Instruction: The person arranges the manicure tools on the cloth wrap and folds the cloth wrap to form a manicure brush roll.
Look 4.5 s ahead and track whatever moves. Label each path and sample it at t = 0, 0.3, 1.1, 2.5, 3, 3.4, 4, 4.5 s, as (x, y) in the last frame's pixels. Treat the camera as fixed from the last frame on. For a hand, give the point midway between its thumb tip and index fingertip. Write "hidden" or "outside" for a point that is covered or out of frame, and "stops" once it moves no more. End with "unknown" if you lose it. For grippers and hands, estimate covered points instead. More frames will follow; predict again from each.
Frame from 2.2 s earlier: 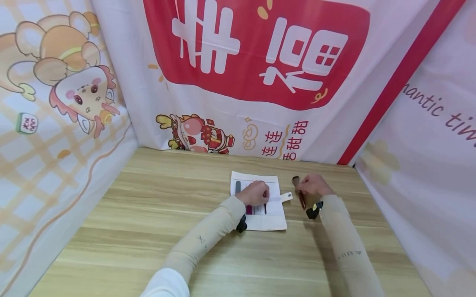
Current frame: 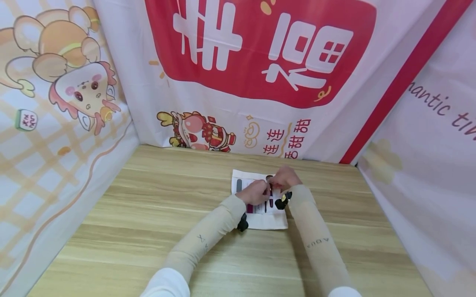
white cloth wrap: (260, 201) (260, 202) (258, 202) (256, 199) (254, 192) stops
large red-handled brush: (271, 191) (271, 194) (271, 198) (268, 192) (257, 178) (251, 179) stops
left hand: (263, 196) (263, 196) (257, 187) (228, 187) (220, 209) (226, 221) (225, 210) (225, 206)
right hand: (269, 184) (270, 186) (275, 184) (264, 227) (273, 198) (271, 191) (276, 208) (276, 207)

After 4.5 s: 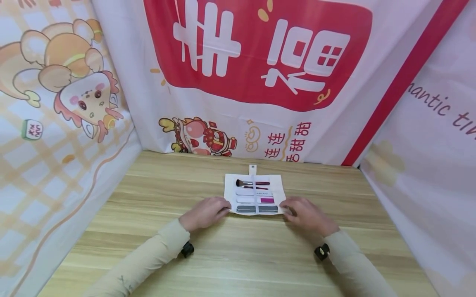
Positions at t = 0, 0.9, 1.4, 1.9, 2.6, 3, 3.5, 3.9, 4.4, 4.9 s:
left hand: (227, 210) (239, 203) (239, 206) (239, 203) (239, 200) (234, 189) (243, 189) stops
right hand: (278, 210) (276, 194) (278, 201) (276, 204) (278, 201) (275, 188) (274, 184) (263, 174) (250, 174) (252, 178)

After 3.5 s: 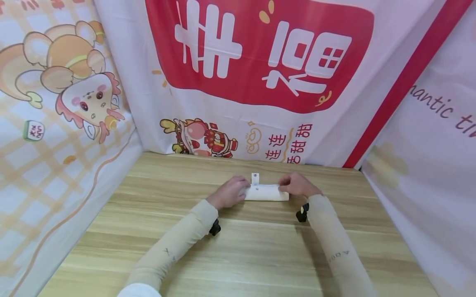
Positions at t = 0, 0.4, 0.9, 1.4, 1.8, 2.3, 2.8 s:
right hand: (275, 186) (264, 175) (251, 176) (253, 180) (253, 183) (254, 189) (253, 196)

